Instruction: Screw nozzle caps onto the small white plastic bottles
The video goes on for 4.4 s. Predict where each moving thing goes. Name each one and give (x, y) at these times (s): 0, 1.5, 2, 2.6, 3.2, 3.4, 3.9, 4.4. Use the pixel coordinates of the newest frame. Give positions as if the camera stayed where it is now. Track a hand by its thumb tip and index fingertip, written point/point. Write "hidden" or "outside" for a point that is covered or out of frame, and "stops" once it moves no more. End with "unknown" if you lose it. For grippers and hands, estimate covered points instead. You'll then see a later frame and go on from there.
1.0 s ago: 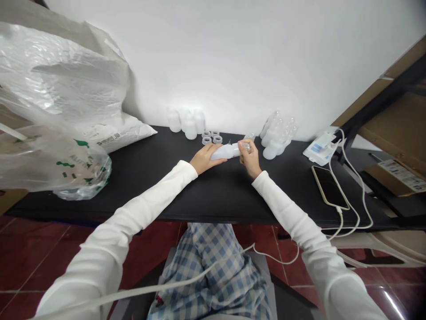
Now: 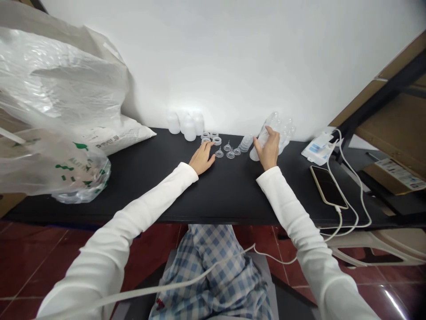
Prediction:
white plastic screw ring: (206, 140) (209, 147) (213, 149) (218, 154) (221, 155) stops
left hand: (214, 155)/(216, 143) (211, 146)/(206, 148) (211, 142)/(210, 147) (218, 147)/(215, 149) (221, 152)/(220, 150) (222, 157)/(219, 150) (223, 159)/(216, 152) (223, 152)/(217, 152)
right hand: (255, 138)/(265, 127) (220, 158)/(217, 152) (225, 153)/(224, 148) (223, 152)/(220, 150) (222, 153)/(224, 150) (222, 154)/(223, 151) (219, 157)/(223, 155) (222, 151)/(223, 154)

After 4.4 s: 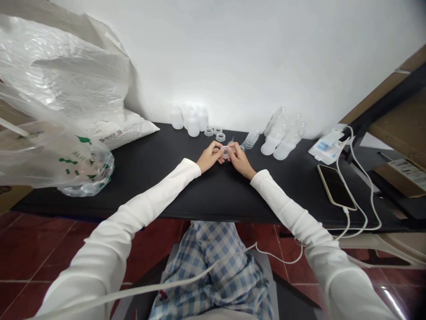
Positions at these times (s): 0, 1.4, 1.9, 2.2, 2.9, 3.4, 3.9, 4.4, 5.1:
left hand: (227, 148)/(221, 149) (225, 156)/(221, 154) stops
right hand: (226, 148)/(227, 150) (222, 153)/(226, 155) stops

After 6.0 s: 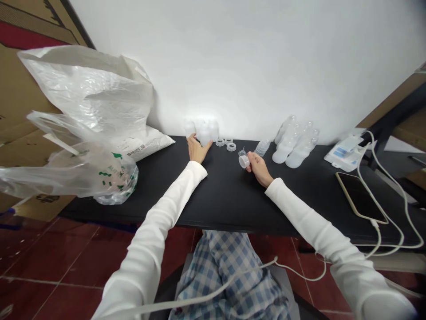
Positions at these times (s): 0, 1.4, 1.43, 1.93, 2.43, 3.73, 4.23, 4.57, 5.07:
white plastic bottle: (205, 135) (225, 159) (225, 160) (230, 159) (229, 160) (227, 158) (228, 163) (230, 159) (231, 155)
left hand: (209, 142)/(197, 134) (222, 145)/(223, 160) (222, 145)/(223, 160) (231, 165)/(228, 153) (227, 148)/(223, 155) (224, 147)/(225, 149) (226, 148)/(225, 165) (228, 146)/(226, 156) (232, 150)/(226, 152)
right hand: (248, 152)/(249, 161) (245, 161)/(243, 156) (245, 161)/(243, 155) (248, 157)/(247, 163) (239, 167)/(239, 159) (237, 170)/(240, 158) (242, 166)/(239, 165) (238, 167)/(241, 157) (245, 159)/(244, 152)

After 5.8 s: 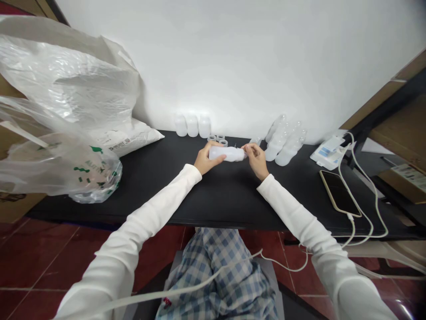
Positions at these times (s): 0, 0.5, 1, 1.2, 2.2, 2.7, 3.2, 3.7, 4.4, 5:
white plastic bottle: (225, 154) (217, 148) (218, 149) (217, 152) (224, 158) (228, 161) (235, 155) (267, 156) (275, 150) (276, 149)
white plastic screw ring: (242, 154) (231, 144) (233, 147) (231, 152) (237, 157) (242, 162) (247, 147) (273, 143) (277, 141) (281, 138)
clear nozzle tip: (247, 154) (238, 142) (239, 145) (238, 152) hidden hidden hidden hidden hidden hidden
clear plastic cover cap: (256, 142) (255, 141) (245, 146) (240, 154) (242, 156) (248, 163) (254, 144) (276, 138) (280, 135) (285, 131)
left hand: (227, 156)/(220, 148) (213, 141)/(210, 147) stops
right hand: (247, 145)/(243, 150) (250, 140)/(255, 129) (239, 148)/(242, 137) (232, 159)/(236, 147) (239, 151)/(237, 152) (239, 150)/(241, 160) (250, 140)/(249, 144) (267, 142)/(273, 135) (273, 137)/(281, 131) (234, 161)/(232, 158)

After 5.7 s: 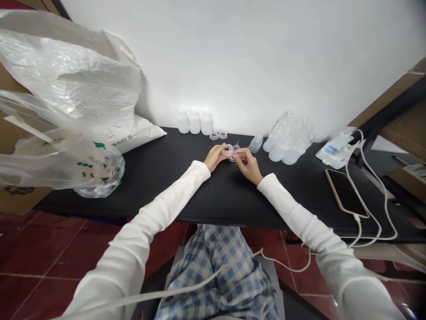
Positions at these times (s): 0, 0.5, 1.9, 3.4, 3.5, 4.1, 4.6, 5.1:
white plastic screw ring: (228, 150) (233, 155) stops
left hand: (226, 141)/(226, 147) (233, 148)/(230, 148) (234, 156)/(230, 151) (235, 155)/(230, 156) (235, 156)/(230, 156) (235, 157)/(231, 156) (233, 156)/(231, 153) (233, 160)/(232, 156)

